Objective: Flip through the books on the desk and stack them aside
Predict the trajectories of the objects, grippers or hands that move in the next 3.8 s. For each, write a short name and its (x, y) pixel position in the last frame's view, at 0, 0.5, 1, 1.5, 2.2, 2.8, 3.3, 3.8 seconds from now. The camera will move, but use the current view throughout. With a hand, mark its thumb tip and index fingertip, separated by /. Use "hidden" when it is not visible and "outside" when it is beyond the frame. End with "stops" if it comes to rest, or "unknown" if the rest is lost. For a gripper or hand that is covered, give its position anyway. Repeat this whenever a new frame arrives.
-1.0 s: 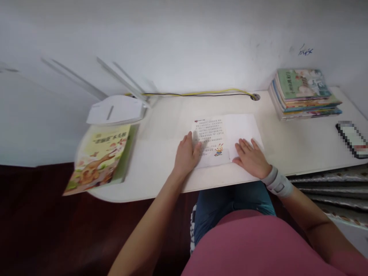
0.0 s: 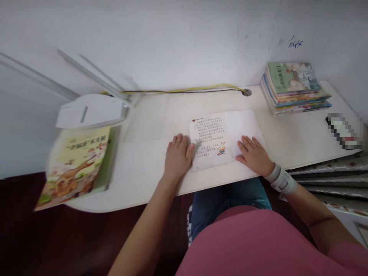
blue picture book: (227, 139) (227, 140) (227, 138) (228, 137) (246, 136) (248, 139) (249, 135) (246, 139)
left hand: (192, 144)/(187, 138) (196, 145)/(191, 136) (194, 145)/(191, 137) (181, 145)/(176, 139) (205, 124)/(201, 131) (230, 145)/(227, 129) (242, 146)/(231, 130) (236, 149)/(232, 132)
right hand: (235, 157)/(237, 143) (226, 161)/(226, 141) (216, 166)/(214, 142) (237, 154)/(238, 139) (253, 133)/(254, 113) (260, 136)/(262, 125) (273, 131)/(262, 123) (226, 126)/(217, 111)

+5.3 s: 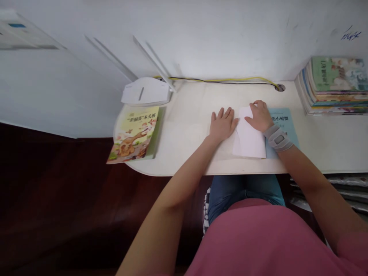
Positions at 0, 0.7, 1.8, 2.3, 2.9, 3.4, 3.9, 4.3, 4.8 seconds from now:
clear plastic book cover: (239, 134) (239, 136) (233, 136) (231, 136) (232, 136) (241, 135) (237, 138) stops
left hand: (237, 119)/(234, 110) (239, 120)/(233, 109) (217, 131)/(220, 127) (220, 124)/(230, 117) (223, 120)/(230, 116) (244, 149)/(243, 134) (230, 143)/(218, 126) stops
right hand: (244, 116)/(247, 107) (246, 120)/(248, 112) (247, 116)/(245, 112) (245, 118)/(243, 114) (245, 119)/(243, 116) (244, 116)/(242, 112) (249, 142)/(251, 118) (247, 141)/(248, 120) (246, 138)/(248, 117)

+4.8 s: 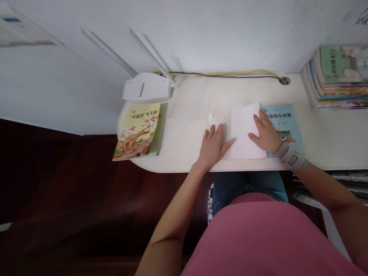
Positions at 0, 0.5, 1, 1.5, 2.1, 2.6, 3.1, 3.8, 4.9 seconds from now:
blue picture book: (266, 132) (266, 132) (263, 132) (263, 134) (265, 130) (260, 131) stops
clear plastic book cover: (240, 135) (241, 134) (243, 136) (242, 135) (265, 128) (260, 128) stops
left hand: (232, 142)/(222, 125) (230, 141)/(222, 125) (230, 143)/(221, 126) (213, 141)/(205, 127) (264, 154)/(259, 125) (239, 120)/(232, 116) (238, 109)/(238, 109) (268, 127)/(262, 113) (234, 112)/(229, 112)
right hand: (249, 134)/(252, 113) (250, 133)/(252, 114) (243, 134)/(248, 117) (240, 159)/(248, 140) (280, 141)/(275, 137) (290, 122)/(291, 124) (283, 111)/(281, 109) outside (283, 110)/(284, 114)

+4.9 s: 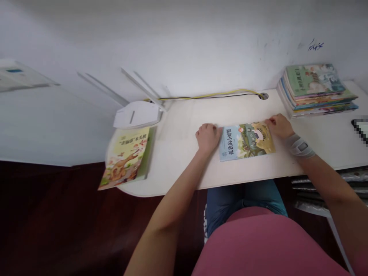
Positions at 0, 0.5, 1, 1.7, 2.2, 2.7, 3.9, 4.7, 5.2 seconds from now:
left hand: (220, 129)/(216, 129) (219, 125)/(220, 125) (243, 132)/(238, 123) (229, 134)/(224, 125) (241, 137)/(238, 127) (225, 133)/(219, 129) (223, 127)/(221, 127) (219, 126)/(217, 130) (222, 130)/(220, 133)
right hand: (265, 121)/(268, 124) (262, 116)/(262, 115) (263, 117)/(261, 114) (246, 136)/(248, 124) (242, 134)/(240, 127) (257, 129)/(253, 124) (263, 122)/(264, 124) (231, 122)/(235, 126) (259, 124)/(266, 129)

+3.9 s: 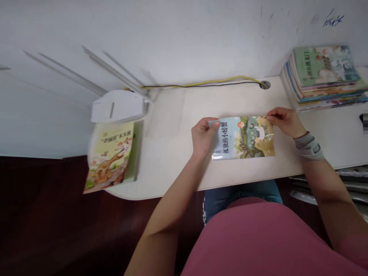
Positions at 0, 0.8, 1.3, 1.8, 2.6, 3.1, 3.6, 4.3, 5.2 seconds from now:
blue picture book: (243, 137) (241, 139) (242, 143) (243, 142) (243, 143) (296, 78) (320, 65) (331, 65) (331, 65)
clear plastic book cover: (243, 137) (241, 139) (242, 143) (243, 142) (243, 143) (296, 78) (320, 65) (331, 65) (331, 65)
clear plastic book cover: (164, 111) (164, 111) (164, 111) (164, 111) (164, 111) (164, 111) (164, 111) (164, 111) (186, 128)
left hand: (219, 123)/(217, 123) (215, 123)/(212, 127) (218, 125)/(216, 128) (221, 126)/(218, 125) (219, 146)/(215, 150) (259, 82)/(254, 87) (292, 66)/(293, 62) (281, 97)/(287, 88) (189, 126)/(186, 113)
right hand: (265, 118)/(265, 120) (228, 118)/(233, 122) (259, 119)/(267, 125) (257, 126)/(258, 126) (256, 129)/(257, 126) (264, 120)/(262, 120) (263, 122)/(260, 120) (265, 120)/(261, 121) (236, 141)/(239, 123)

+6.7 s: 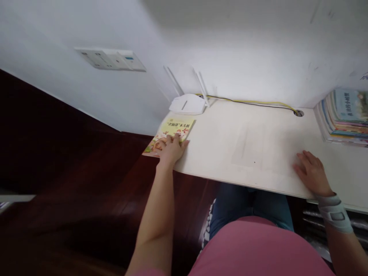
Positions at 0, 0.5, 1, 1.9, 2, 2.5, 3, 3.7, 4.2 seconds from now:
yellow picture book: (171, 136) (157, 138) (174, 117) (275, 143) (273, 142) (253, 145) (252, 145) (250, 144) (253, 140)
left hand: (188, 138)/(177, 133) (170, 140)/(169, 139) (152, 130)/(152, 119) (265, 144)/(264, 134) (263, 143)/(263, 133) (238, 145)/(237, 134) (235, 142)/(236, 137) (235, 145)/(234, 138) (253, 152)/(248, 128)
right hand: (296, 164)/(297, 154) (295, 164)/(296, 156) (295, 164)/(294, 156) (289, 157)/(295, 142) (292, 158)/(296, 144) (290, 162)/(288, 153) (271, 165)/(275, 153) (263, 166)/(265, 152) (262, 167)/(264, 153)

